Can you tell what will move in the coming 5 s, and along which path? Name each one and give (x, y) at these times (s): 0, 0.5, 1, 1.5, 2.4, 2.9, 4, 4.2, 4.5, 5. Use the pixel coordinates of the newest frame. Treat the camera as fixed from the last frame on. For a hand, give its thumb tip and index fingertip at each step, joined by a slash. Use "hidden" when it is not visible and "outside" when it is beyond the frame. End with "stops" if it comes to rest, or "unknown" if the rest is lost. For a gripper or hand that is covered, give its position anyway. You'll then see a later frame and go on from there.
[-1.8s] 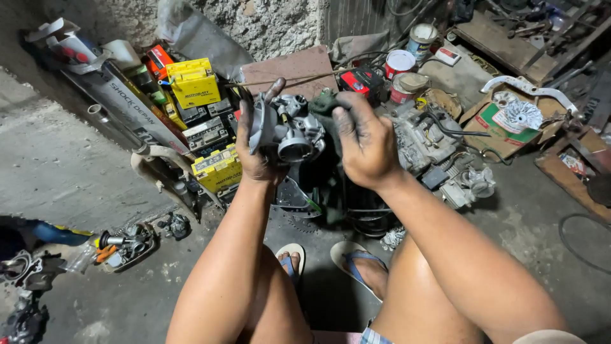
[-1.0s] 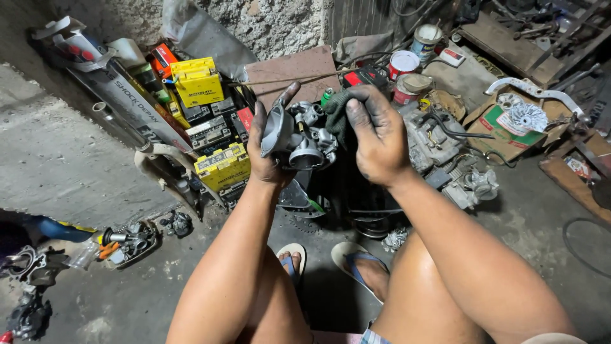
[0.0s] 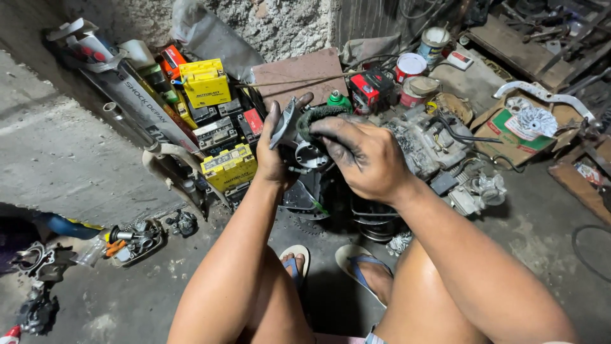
silver metal carburetor: (304, 141) (320, 147) (321, 149) (319, 148) (323, 147) (326, 140) (315, 134) (311, 139) stops
dark green rag: (321, 118) (327, 112) (326, 121) (331, 110) (349, 109) (370, 100) (346, 105) (338, 109) (345, 112) (335, 119)
left hand: (267, 107)/(302, 94) (290, 110)/(316, 119) (294, 105)/(319, 125) (289, 103)/(318, 123) (320, 138)/(306, 95) (339, 157)/(308, 97) (318, 142)/(273, 87) (302, 132)/(263, 89) (284, 120)/(286, 96) (285, 117)/(289, 99)
right hand: (326, 138)/(311, 131) (340, 117)/(327, 111) (334, 118)/(320, 114) (341, 112)/(334, 106) (365, 100)/(362, 88) (400, 88)/(399, 76) (369, 108)/(367, 93) (360, 110)/(353, 104) (371, 103)/(361, 96) (349, 110)/(341, 103)

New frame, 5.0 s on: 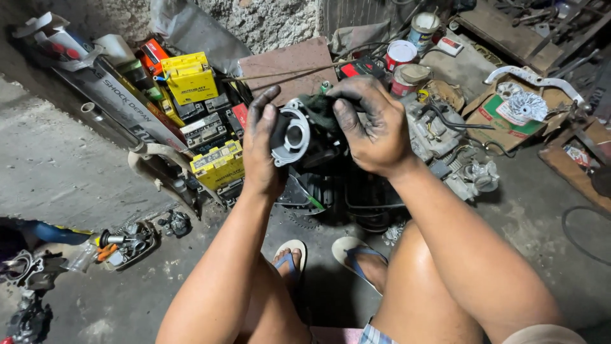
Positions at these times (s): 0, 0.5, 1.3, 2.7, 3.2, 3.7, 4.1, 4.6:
silver metal carburetor: (300, 135) (304, 132) (319, 133) (314, 141) (326, 145) (352, 146) (363, 145) (367, 122)
dark green rag: (323, 111) (324, 106) (331, 96) (322, 118) (329, 113) (360, 115) (372, 115) (406, 102)
left hand: (270, 110)/(274, 91) (285, 108)/(281, 92) (321, 130)/(281, 86) (338, 151)/(285, 80) (346, 154)/(322, 92) (372, 156)/(357, 95) (374, 166)/(367, 89) (367, 155)/(340, 91)
right hand: (336, 101)/(328, 94) (334, 101)/(328, 96) (338, 93)/(333, 106) (316, 130)/(325, 125) (341, 131)/(340, 96) (374, 137)/(371, 104) (379, 125)/(377, 106) (396, 85)/(395, 98)

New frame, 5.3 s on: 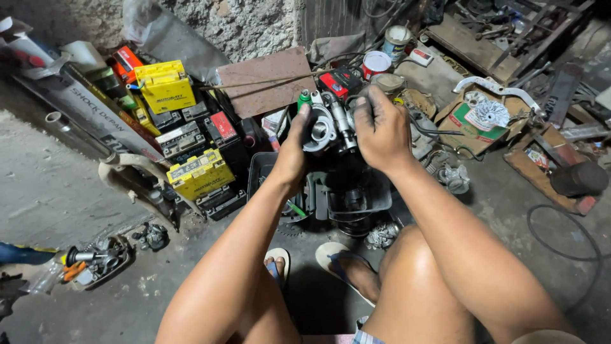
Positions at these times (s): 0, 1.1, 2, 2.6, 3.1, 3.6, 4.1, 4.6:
silver metal carburetor: (327, 126) (325, 128) (297, 130) (301, 141) (304, 139) (301, 138) (301, 143) (304, 143)
dark green rag: (355, 158) (346, 164) (339, 115) (334, 120) (335, 126) (340, 120) (334, 122) (332, 122)
left hand: (304, 100)/(316, 107) (316, 110)/(304, 116) (268, 96)/(301, 112) (286, 124)/(280, 125) (320, 163)/(280, 118) (307, 160)/(277, 117) (317, 172)/(280, 106) (318, 173)/(278, 105)
right hand: (362, 101)/(355, 108) (350, 105)/(346, 113) (349, 96)/(344, 97) (323, 118)/(317, 102) (330, 134)/(326, 121) (339, 113)/(335, 103) (324, 129)/(320, 116) (328, 122)/(322, 114)

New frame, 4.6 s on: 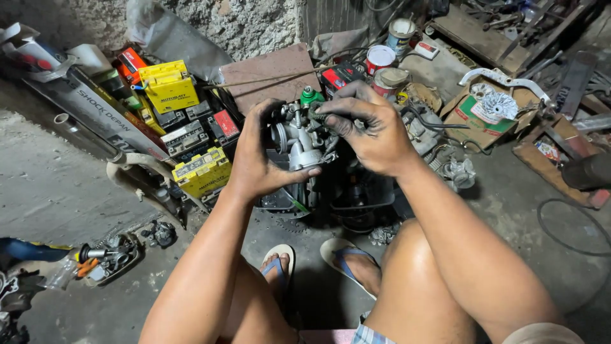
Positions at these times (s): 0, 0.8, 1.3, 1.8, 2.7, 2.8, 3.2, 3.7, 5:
dark green rag: (330, 118) (344, 124) (339, 111) (341, 131) (336, 124) (337, 122) (339, 124) (339, 116) (346, 110)
left hand: (318, 170)/(277, 102) (319, 173)/(288, 108) (313, 174)/(280, 107) (308, 175)/(282, 112) (324, 165)/(285, 113) (325, 165)/(285, 112) (325, 167)/(287, 110) (313, 168)/(275, 107) (305, 161)/(271, 108)
right hand: (327, 118)/(320, 110) (318, 122)/(318, 115) (347, 95)/(343, 91) (341, 115)/(335, 115) (321, 137)/(326, 117) (321, 134)/(326, 117) (327, 142)/(325, 120) (347, 98)/(343, 90) (362, 83)/(358, 76)

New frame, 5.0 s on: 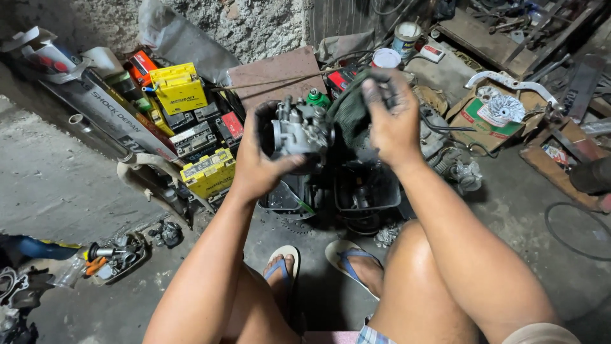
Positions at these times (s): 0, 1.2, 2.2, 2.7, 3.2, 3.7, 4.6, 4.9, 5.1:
silver metal carburetor: (301, 134) (292, 126) (273, 127) (280, 127) (287, 124) (287, 120) (291, 109) stops
dark green rag: (351, 110) (334, 147) hidden hidden hidden hidden hidden hidden hidden
left hand: (310, 160)/(278, 108) (247, 114)/(284, 124) (233, 104)/(274, 112) (247, 102)/(273, 117) (257, 97)/(281, 113) (257, 98)/(279, 112) (270, 106)/(290, 110) (273, 108)/(289, 110) (279, 104)/(287, 119)
right hand: (368, 83)/(364, 76) (343, 134)/(333, 125) (324, 181)/(335, 172) (325, 186)/(337, 180) (322, 185)/(332, 181) (318, 190)/(326, 189) (350, 101)/(347, 99) (358, 127)/(366, 124) (375, 154)/(387, 151)

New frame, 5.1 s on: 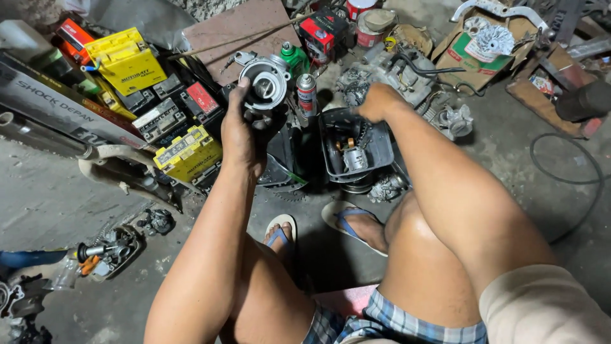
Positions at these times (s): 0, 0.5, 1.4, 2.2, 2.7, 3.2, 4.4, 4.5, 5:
silver metal carburetor: (264, 82) (266, 89) (304, 137) (302, 139) (301, 134) stops
left hand: (244, 78)/(257, 92) (245, 81)/(254, 95) (297, 122)/(287, 136) (298, 129)/(289, 138) (295, 131)/(286, 133) (298, 140)/(285, 130) (294, 127)/(291, 119) stops
right hand: (359, 111)/(371, 105) (354, 125)/(359, 122) (351, 104)/(353, 98) (353, 116)/(351, 112) stops

